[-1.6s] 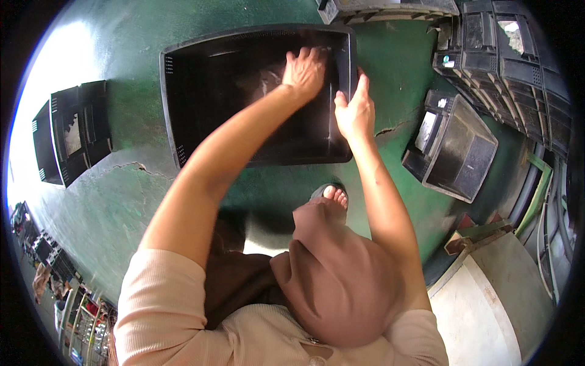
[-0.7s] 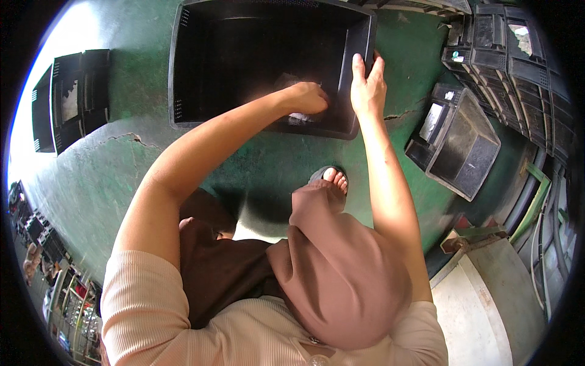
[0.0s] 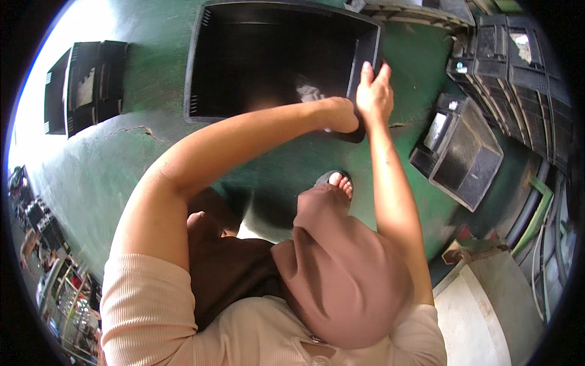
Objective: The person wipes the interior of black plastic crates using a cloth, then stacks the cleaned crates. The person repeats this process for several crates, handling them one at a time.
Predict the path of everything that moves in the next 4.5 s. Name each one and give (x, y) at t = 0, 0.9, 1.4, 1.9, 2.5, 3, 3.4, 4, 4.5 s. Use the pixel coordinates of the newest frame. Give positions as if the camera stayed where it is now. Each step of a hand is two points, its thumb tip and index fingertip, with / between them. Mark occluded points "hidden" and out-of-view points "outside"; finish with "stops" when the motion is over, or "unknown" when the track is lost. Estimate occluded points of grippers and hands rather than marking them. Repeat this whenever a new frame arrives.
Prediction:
black plastic crate: (282, 66) (276, 65) (270, 65) (273, 69) (284, 53) (275, 73) (275, 73) (275, 73) (272, 62)
gray cloth rag: (314, 99) (250, 32) (232, 102) (254, 98) (282, 82) (162, 128) (108, 210) (117, 245) (121, 226)
white paper sheet: outside outside outside outside outside outside outside (266, 66) hidden
left hand: (347, 127)/(343, 126) (205, 54)/(199, 41) (205, 55)/(200, 41) (205, 53)/(200, 43) (219, 48)/(211, 27) (133, 87)/(146, 106) (65, 173)/(81, 189) (83, 219)/(97, 222) (97, 203)/(108, 204)
right hand: (367, 65)/(382, 64) (239, 58)/(241, 39) (240, 111)/(230, 107) (260, 111)/(247, 112) (302, 84)/(287, 78) outside (338, 24)/(339, 22) (293, 41)/(283, 28) (354, 63)/(384, 38)

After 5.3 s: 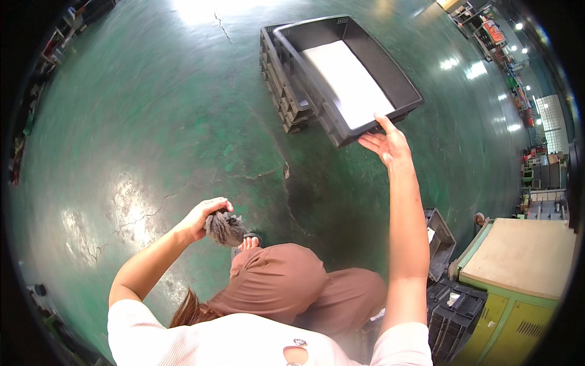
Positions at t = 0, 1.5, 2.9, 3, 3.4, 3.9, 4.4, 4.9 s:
gray cloth rag: (225, 229) (249, 218) (314, 237) (292, 220) (302, 222) (347, 251) (304, 245) (301, 248)
dusty gray-black plastic crate: (439, 242) (382, 341) (402, 209) (401, 202) stops
black plastic crate: (464, 316) (464, 316) (464, 316) (464, 316) (472, 327) (451, 327) (373, 278) (355, 262)
left hand: (225, 200)/(228, 209) (264, 183)/(265, 191) (333, 208)/(326, 214) (313, 187)/(309, 193) (319, 189)/(314, 196) (358, 232)/(347, 238) (322, 235)/(327, 232) (324, 250)/(324, 242)
right hand: (377, 115)/(372, 122) (361, 324)/(370, 333) (403, 254)/(415, 252) (453, 278)/(467, 284) (478, 331)/(484, 334) (482, 355)/(480, 351) (334, 269)/(350, 267) (393, 296)/(378, 294)

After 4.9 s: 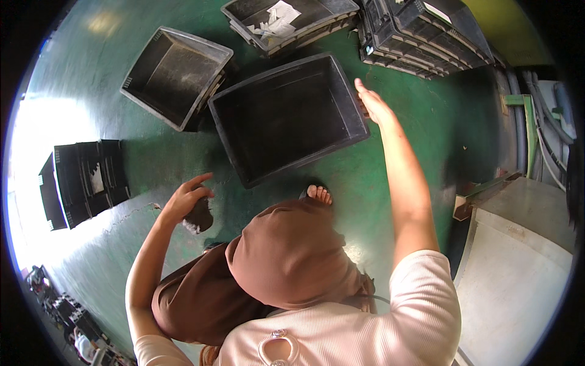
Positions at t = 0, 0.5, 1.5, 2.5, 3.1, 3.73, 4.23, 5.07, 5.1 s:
gray cloth rag: (197, 216) (198, 205) (201, 155) (137, 169) (140, 135) outside (228, 50) (270, 101) (273, 100)
black plastic crate: (288, 117) (284, 126) (399, 113) (268, 131) (182, 152) (205, 134) (229, 134) (223, 140) (230, 134)
left hand: (207, 189)/(212, 178) (208, 179)/(207, 173) (210, 126)/(206, 120) (107, 162)/(112, 145) (104, 65)/(117, 55) (156, 141)/(146, 137) (189, 173)/(178, 171) (175, 162)/(171, 159) (175, 164)/(171, 161)
right hand: (357, 79)/(350, 97) (301, 77)/(318, 109) (394, 180)/(401, 165) (333, 108)/(330, 108) (188, 94)/(195, 76) outside outside (264, 105)/(259, 94) (255, 111)/(250, 100)

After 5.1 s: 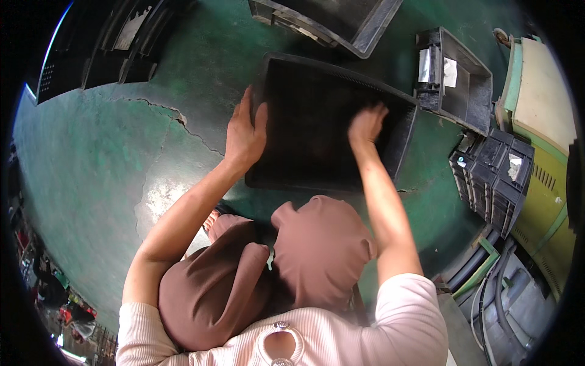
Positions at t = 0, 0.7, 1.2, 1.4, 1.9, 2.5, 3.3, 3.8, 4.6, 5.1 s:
gray cloth rag: (367, 114) (320, 98) (265, 135) (262, 142) (278, 146) (300, 96) (277, 84) (264, 143) (255, 129) (291, 80)
black plastic crate: (327, 124) (314, 120) (316, 117) (315, 119) (313, 120) (311, 122) (315, 119) (313, 128) stops
left hand: (249, 108)/(235, 93) (255, 103)/(245, 79) (251, 98)/(240, 76) (251, 97)/(241, 75) (253, 97)/(243, 75) (252, 98)/(244, 76) (252, 100)/(241, 77) (255, 95)/(245, 71) (249, 94)/(240, 72) (254, 93)/(246, 71)
right hand: (344, 107)/(346, 93) (314, 95)/(317, 87) (262, 152)/(257, 144) (277, 160)/(262, 154) (282, 159)/(273, 154) (295, 121)/(290, 118) (265, 96)/(265, 78) (271, 158)/(267, 152) (258, 140)/(250, 137) (289, 93)/(285, 87)

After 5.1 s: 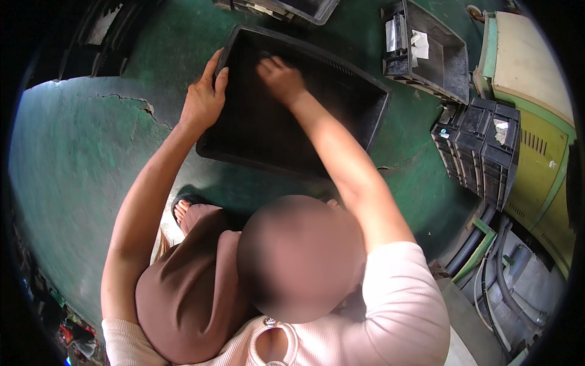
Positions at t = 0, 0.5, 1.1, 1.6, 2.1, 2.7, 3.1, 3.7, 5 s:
gray cloth rag: (269, 62) (332, 135) (329, 87) (346, 89) (262, 132) (326, 143) (332, 149) (348, 122) hidden
black plastic crate: (292, 102) (292, 104) (297, 103) (298, 102) (303, 100) (320, 85) (344, 105) (390, 87) (463, 136)
left hand: (227, 69)/(220, 49) (229, 69)/(222, 52) (228, 73)/(219, 53) (230, 70)/(220, 52) (233, 70)/(224, 51) (262, 75)/(246, 22) (288, 112)/(297, 46) (431, 94)/(454, 43) (454, 143)/(487, 120)
right hand: (267, 75)/(263, 70) (333, 141)/(333, 137) (312, 103)/(310, 97) (340, 95)/(338, 88) (262, 141)/(259, 132) (314, 144)/(314, 133) (311, 148)/(312, 136) (343, 122)/(337, 107) (323, 109)/(322, 95)

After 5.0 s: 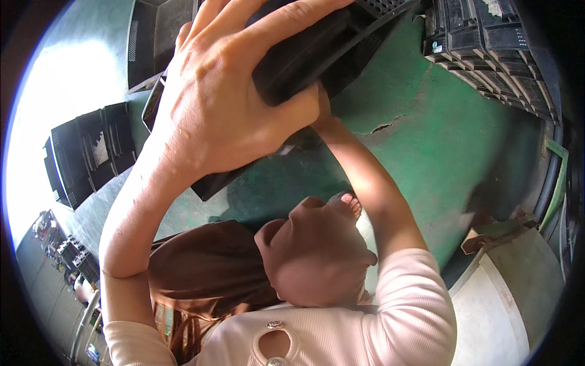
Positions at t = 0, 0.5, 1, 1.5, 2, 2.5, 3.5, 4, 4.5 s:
gray cloth rag: hidden (300, 149) (296, 124) (278, 119) (309, 66) (317, 71) hidden hidden hidden
black plastic crate: (306, 59) (295, 85) (288, 45) (304, 33) (258, 87) (253, 79) (240, 81) (239, 92) (244, 90)
left hand: (299, 85)/outside (302, 80)/(366, 2) (204, 55)/outside (266, 118)/(211, 75) (221, 124)/(193, 50) (262, 100)/(235, 39) (246, 96)/(230, 36) (252, 96)/(230, 36) (258, 105)/(244, 48)
right hand: (286, 103)/(281, 90) (288, 132)/(284, 124) (286, 119)/(279, 106) (268, 121)/(256, 110) (310, 57)/(307, 48) (306, 54)/(308, 39) (227, 119)/(225, 100) (233, 118)/(228, 111) (299, 66)/(295, 54)

